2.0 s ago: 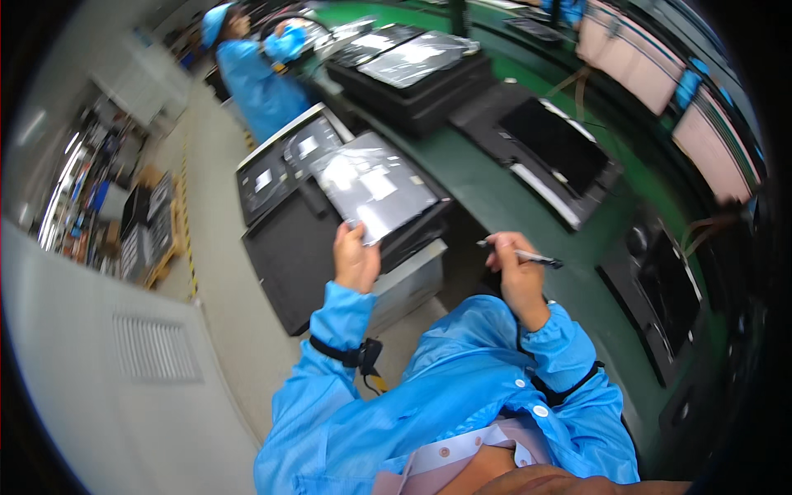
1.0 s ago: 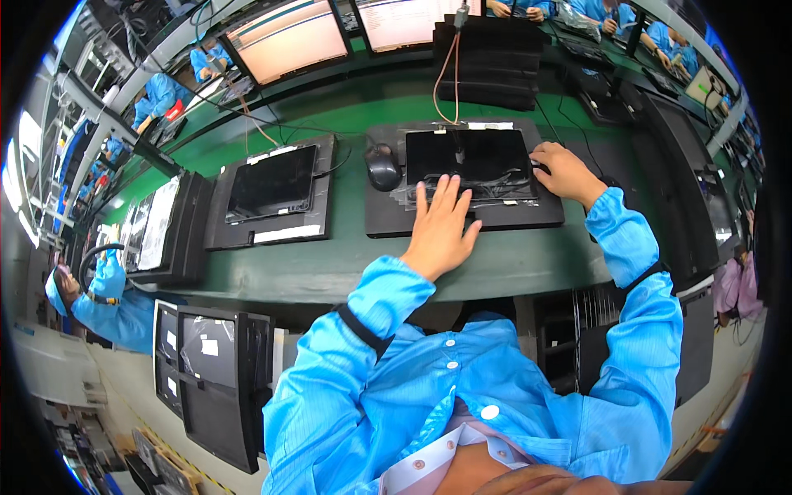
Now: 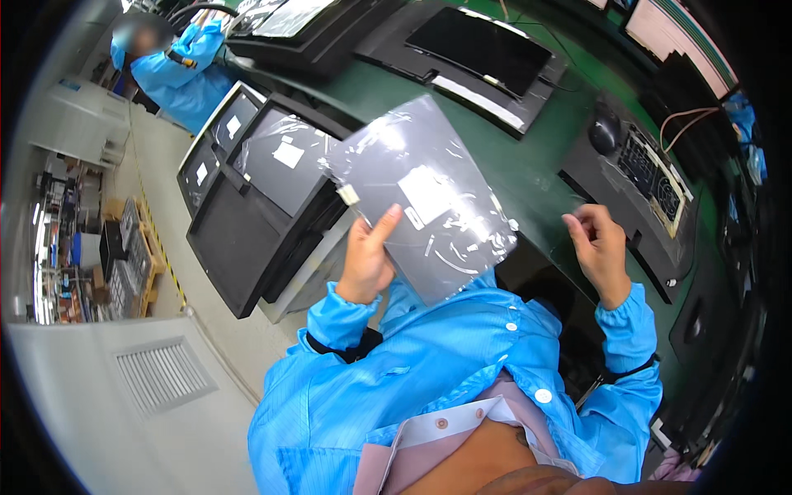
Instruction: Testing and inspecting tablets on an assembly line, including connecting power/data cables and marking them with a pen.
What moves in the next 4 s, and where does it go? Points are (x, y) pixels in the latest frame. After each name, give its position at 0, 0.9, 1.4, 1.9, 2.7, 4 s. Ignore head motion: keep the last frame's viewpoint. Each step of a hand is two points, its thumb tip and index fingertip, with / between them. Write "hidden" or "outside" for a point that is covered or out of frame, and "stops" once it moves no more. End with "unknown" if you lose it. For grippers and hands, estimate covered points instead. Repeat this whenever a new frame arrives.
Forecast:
tablet in plastic film: (423, 198) (348, 224) (229, 238) (244, 237) stops
left hand: (396, 206)/(404, 191) (316, 228)/(323, 212) (204, 244)/(209, 240) (457, 202)/(459, 191) (555, 201)/(555, 199) (628, 373)/(677, 294)
right hand: (564, 219)/(576, 221) (534, 199)/(546, 198) (625, 251)/(636, 242) (692, 310)/(707, 309) (696, 313)/(706, 309) unknown

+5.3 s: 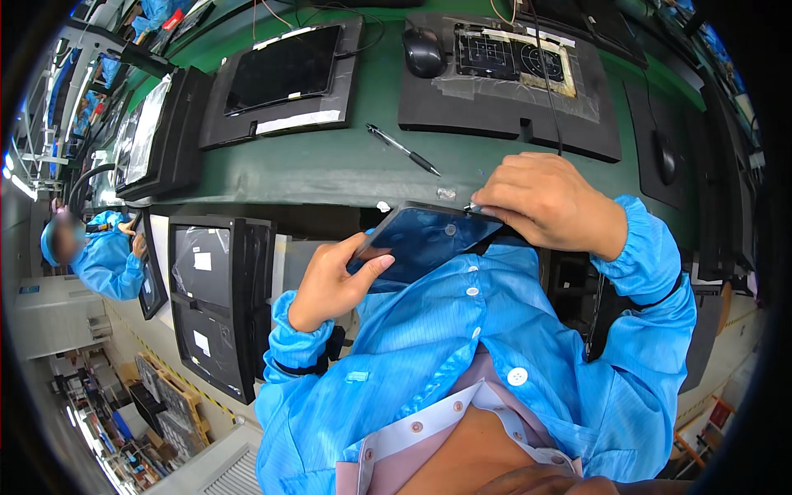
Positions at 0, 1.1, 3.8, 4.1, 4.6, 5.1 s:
tablet in plastic film: (421, 245) (472, 188) (531, 60) stops
black foam tray: hidden hidden (196, 317) (180, 276) stops
black cable with white-taped plug: (475, 207) (564, 144) hidden (600, 89) stops
left hand: (389, 261)/(385, 240) (451, 177)/(447, 152) (228, 339)/(254, 316) (266, 290)/(284, 288) outside (404, 2)/(367, 11)
right hand: (495, 213)/(489, 201) (559, 182)/(547, 154) (245, 269)/(223, 269) (449, 68)/(444, 53) outside/(557, 3) (607, 15)/(607, 39)

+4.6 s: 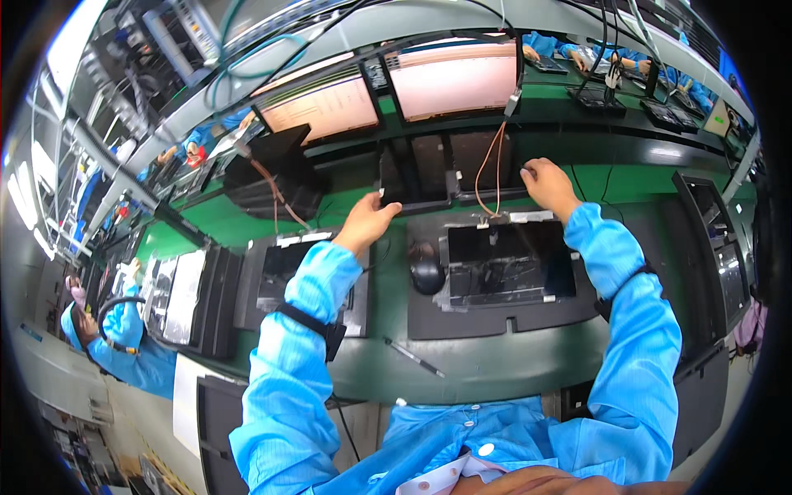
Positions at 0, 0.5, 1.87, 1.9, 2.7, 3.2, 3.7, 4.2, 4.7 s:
tablet in plastic film: (287, 266) (287, 266) (287, 266) (287, 266) (308, 276) (203, 371) (232, 418) stops
black cable with plug: hidden hidden hidden hidden (351, 266) (362, 282) (373, 298) stops
left hand: (396, 205)/(379, 200) (404, 189)/(372, 196) (324, 297)/(308, 277) (329, 305)/(309, 280) (324, 309)/(308, 278) (181, 398)/(186, 394) (208, 431)/(207, 422) stops
right hand: (526, 171)/(535, 168) (580, 151)/(582, 172) (737, 302)/(748, 285) (739, 295)/(749, 280) (352, 269)/(361, 260) (411, 257)/(419, 223) (415, 271)/(420, 239) (415, 270)/(417, 241) (408, 276)/(411, 245)

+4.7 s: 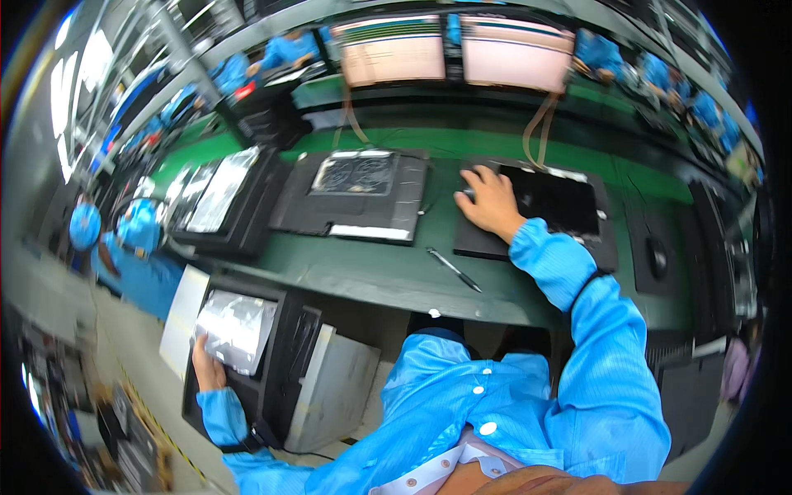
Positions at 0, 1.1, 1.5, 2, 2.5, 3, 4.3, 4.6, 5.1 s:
tablet in plastic film: hidden hidden (486, 262) (307, 267) (305, 266) (304, 272) (353, 183) stops
black cable with plug: (423, 209) (423, 209) (425, 212) (427, 214) (367, 257) (365, 263) hidden hidden hidden
left hand: (202, 338)/(207, 331) (461, 317)/(468, 299) (422, 261)/(469, 266) (288, 295)/(293, 285) (309, 283)/(321, 268) (310, 286)/(320, 271) (338, 253)/(353, 252) (320, 338)/(332, 333) (339, 356)/(351, 351)
right hand: (458, 198)/(465, 172) (725, 212)/(727, 201) (569, 283)/(561, 274) (434, 212)/(428, 205) (379, 267)/(372, 253) (378, 270)/(373, 259) (403, 216)/(403, 183) (348, 214)/(344, 177) (330, 200)/(335, 175)

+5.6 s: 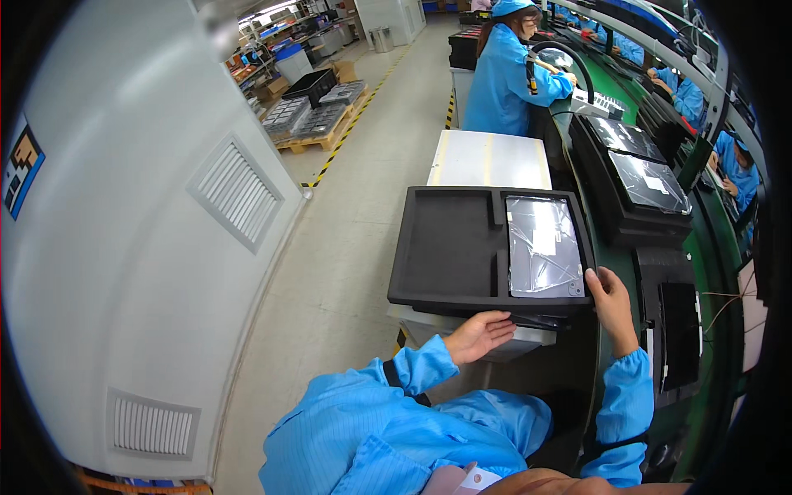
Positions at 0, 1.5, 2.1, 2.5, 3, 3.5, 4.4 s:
tablet in plastic film: (543, 245) (570, 252) (521, 282) (530, 281) stops
black foam tray: (490, 247) (493, 252) (477, 284) (491, 280) (498, 280) stops
stack of black foam trays: (489, 314) (496, 165) (500, 173) stops
left hand: (503, 313)/(509, 317) (492, 294)/(500, 290) (499, 340)/(508, 341) (488, 341)/(500, 349) (530, 339)/(541, 311) (594, 492)/(607, 494) (536, 338)/(548, 311)
right hand: (595, 272)/(599, 269) (627, 291)/(611, 293) (564, 307)/(557, 309) (556, 313)/(566, 310) outside outside unknown

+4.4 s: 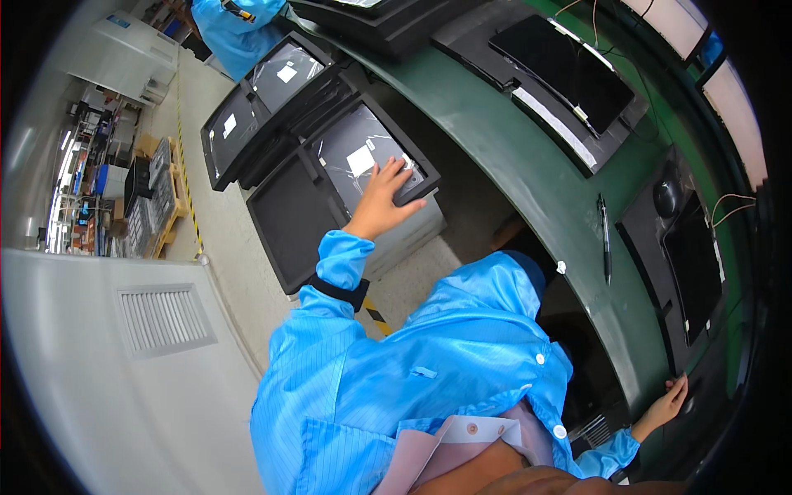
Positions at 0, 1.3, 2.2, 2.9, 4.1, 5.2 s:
tablet in plastic film: (693, 264) (693, 264) (663, 157) (291, 220) hidden (362, 296)
black cable with white-taped plug: hidden (713, 337) (683, 344) (683, 344) (683, 344) (674, 337)
left hand: (418, 200)/(406, 168) (624, 297)/(651, 287) (593, 201)/(578, 178) (274, 219)/(258, 202) (613, 268)/(627, 265) (596, 237)/(609, 226)
right hand: (680, 381)/(683, 373) (702, 349)/(714, 341) unknown

